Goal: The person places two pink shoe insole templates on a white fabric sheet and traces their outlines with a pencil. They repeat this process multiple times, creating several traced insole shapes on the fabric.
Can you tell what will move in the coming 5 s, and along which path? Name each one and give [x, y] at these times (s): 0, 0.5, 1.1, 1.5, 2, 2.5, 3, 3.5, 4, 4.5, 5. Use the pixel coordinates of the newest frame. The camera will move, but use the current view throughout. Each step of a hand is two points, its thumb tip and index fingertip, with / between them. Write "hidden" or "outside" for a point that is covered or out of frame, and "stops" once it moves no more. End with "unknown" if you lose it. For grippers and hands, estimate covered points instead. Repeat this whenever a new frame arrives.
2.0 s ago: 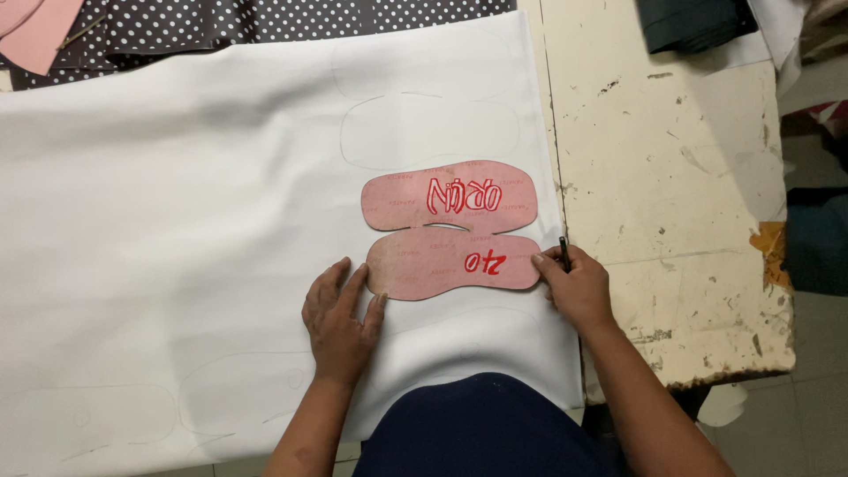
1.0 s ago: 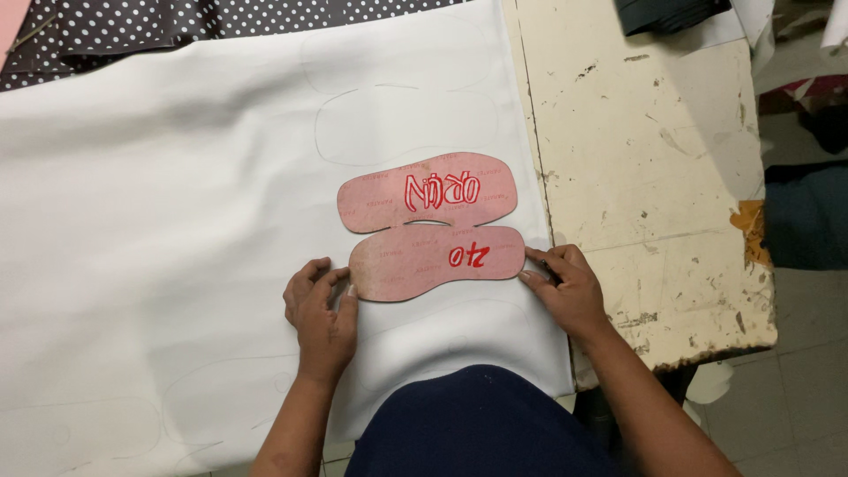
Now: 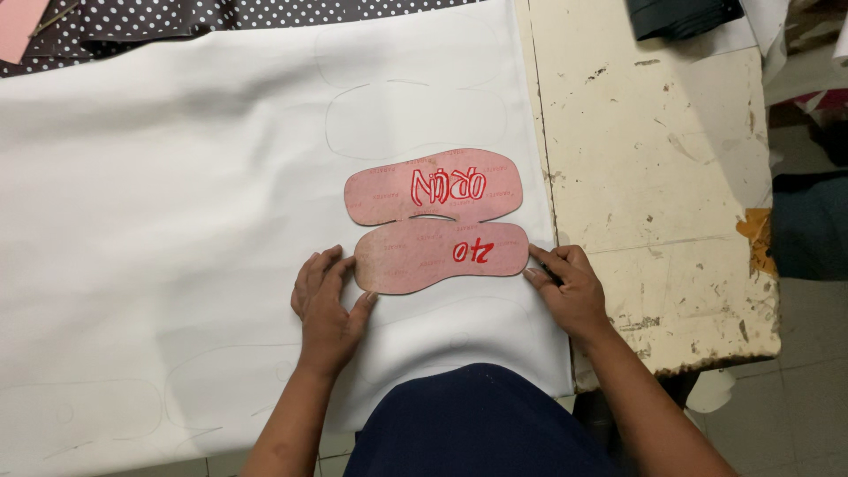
dark pencil: [549, 270] [551, 271] [396, 233] [363, 227] [368, 204] [436, 132] [545, 207] [558, 252] [436, 292] [444, 291] [363, 237]
left hand: [372, 298]/[352, 262] [370, 291]/[353, 262] [470, 308]/[450, 261] [465, 300]/[455, 255] [458, 297]/[454, 249] [455, 288]/[454, 246] [447, 289]/[453, 247] [446, 279]/[450, 255] [432, 206]/[445, 229] [430, 259]/[436, 242] [432, 284]/[434, 260]
right hand: [530, 275]/[532, 248] [532, 275]/[531, 249] [387, 240]/[392, 238] [351, 233]/[365, 228] [357, 213]/[371, 210] [424, 138]/[433, 138] [528, 210]/[534, 206] [545, 254]/[550, 250] [420, 301]/[423, 292] [413, 283]/[416, 285] [352, 244]/[363, 240]

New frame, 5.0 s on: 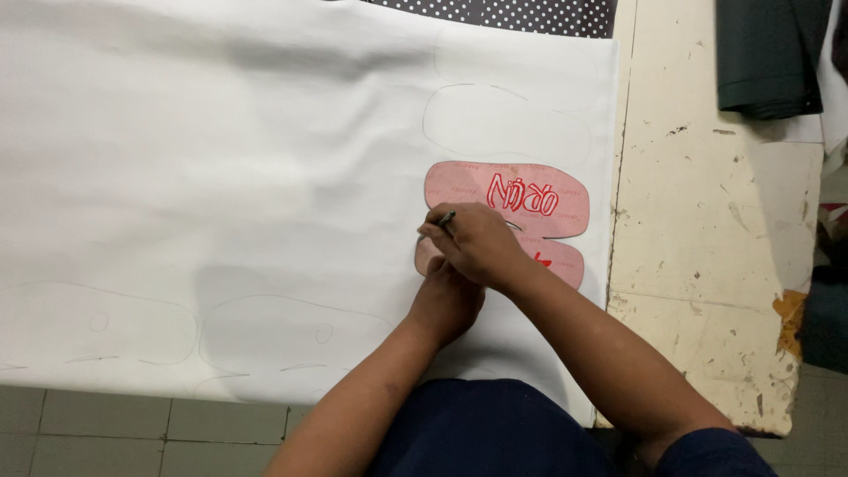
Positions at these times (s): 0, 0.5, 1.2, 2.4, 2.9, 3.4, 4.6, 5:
pink double insole template: [504, 228] [504, 228] [504, 228] [495, 223] [457, 227] [387, 259] [321, 262] [321, 262]
dark pencil: [436, 225] [471, 206] [523, 207] [579, 259] [528, 280] [466, 317] [626, 400] [561, 331]
white fabric sheet: [310, 205] [310, 205] [310, 205] [310, 205] [310, 205] [310, 205] [238, 221] [207, 224]
left hand: [479, 289]/[486, 266] [478, 285]/[493, 251] [491, 285]/[494, 249] [401, 323]/[385, 277] [371, 320]/[369, 283] [254, 334]/[242, 281] [168, 327]/[133, 272] [201, 324]/[190, 273]
right hand: [426, 229]/[434, 228] [456, 207]/[462, 205] [514, 206]/[513, 207] [534, 287]/[580, 263] [496, 290]/[504, 277] [444, 318]/[448, 309] [580, 393]/[598, 396] [538, 320]/[561, 318]

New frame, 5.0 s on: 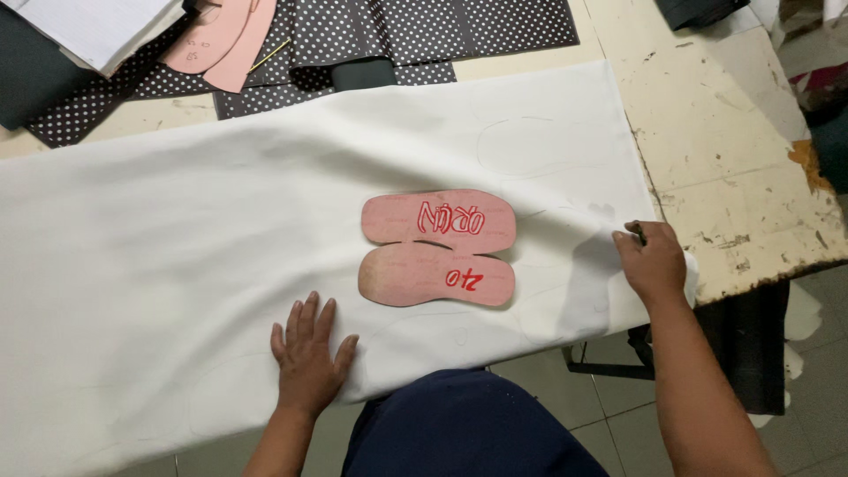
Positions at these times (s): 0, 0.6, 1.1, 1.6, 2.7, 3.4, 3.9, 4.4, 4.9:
pink double insole template: [437, 249] [437, 249] [437, 249] [437, 249] [405, 130] stops
dark pencil: [639, 235] [540, 161] [413, 89] [442, 82] [496, 154] [490, 184] [489, 185] [504, 168] [502, 176]
white fabric sheet: [331, 258] [337, 271] [356, 258] [362, 241] stops
left hand: [352, 341]/[328, 304] [277, 231]/[256, 202] [363, 103]/[336, 95] [356, 90]/[330, 77] [363, 195]/[336, 164] [360, 207]/[342, 165] stops
right hand: [617, 233]/[633, 226] [518, 176]/[533, 156] [397, 95]/[408, 84] [422, 87]/[435, 84] [467, 161]/[481, 163] [473, 187]/[487, 170] [474, 186]/[485, 169] [479, 170]/[487, 173] [481, 176]/[485, 176]

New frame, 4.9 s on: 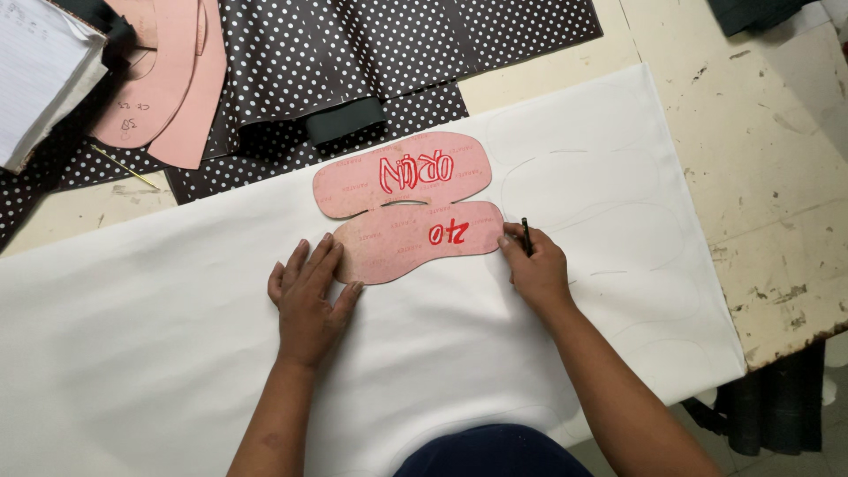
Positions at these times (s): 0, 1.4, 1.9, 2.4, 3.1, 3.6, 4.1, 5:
dark pencil: [526, 236] [526, 238] [528, 236] [529, 236] [518, 234] [339, 237] [385, 186] [319, 141]
left hand: [362, 286]/[339, 245] [362, 283]/[341, 244] [360, 282]/[343, 244] [361, 283]/[345, 245] [426, 277]/[418, 240] [467, 270]/[437, 225] [470, 281]/[447, 230] [467, 283]/[448, 227]
right hand: [502, 239]/[505, 231] [506, 240]/[505, 235] [506, 240]/[505, 233] [507, 239]/[505, 233] [500, 234]/[504, 230] [325, 245]/[339, 242] [370, 194]/[378, 194] [303, 144]/[317, 142]

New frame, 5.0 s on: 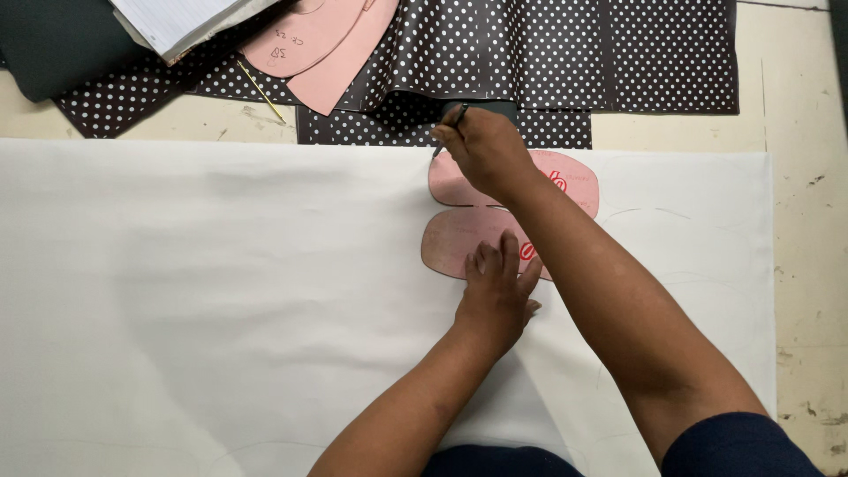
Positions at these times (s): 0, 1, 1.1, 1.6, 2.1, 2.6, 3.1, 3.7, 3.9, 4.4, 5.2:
dark pencil: [450, 130] [502, 129] [493, 125] [561, 133] [633, 213] [624, 246] [545, 286] [492, 288] [576, 237] [531, 200] [497, 200]
left hand: [534, 309]/[536, 250] [513, 220]/[517, 171] [513, 220]/[517, 168] [516, 223]/[513, 171] [499, 245]/[517, 175] [507, 263]/[519, 175] [477, 259]/[519, 179] [480, 249]/[502, 198] [493, 256]/[507, 235] [499, 260]/[507, 240] [490, 262]/[502, 245]
right hand: [436, 128]/[447, 131] [501, 117]/[496, 129] [489, 114]/[485, 128] [555, 124]/[555, 138] [625, 209]/[626, 210] [616, 244]/[612, 244] [536, 287]/[538, 283] [487, 284]/[491, 281] [560, 234]/[558, 233] [527, 199]/[522, 200] [483, 202]/[487, 199]

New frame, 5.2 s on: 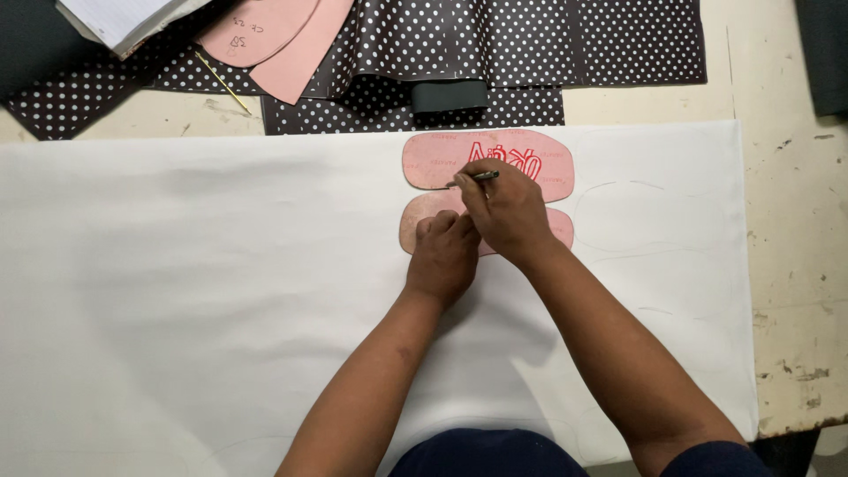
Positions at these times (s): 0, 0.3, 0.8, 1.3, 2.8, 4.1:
pink double insole template: [488, 195] [488, 195] [488, 195] [483, 194] [485, 326] [488, 328]
dark pencil: [472, 179] [417, 209] [498, 168] [583, 235] [588, 374] [598, 372]
left hand: [471, 243]/[481, 225] [472, 239]/[472, 211] [476, 242]/[485, 214] [467, 238]/[471, 205] [411, 396]/[407, 342] [414, 394]/[412, 354]
right hand: [458, 181]/[462, 179] [408, 209]/[415, 210] [498, 162]/[498, 169] [555, 241]/[560, 248] [558, 372]/[564, 360] [564, 370]/[569, 379]

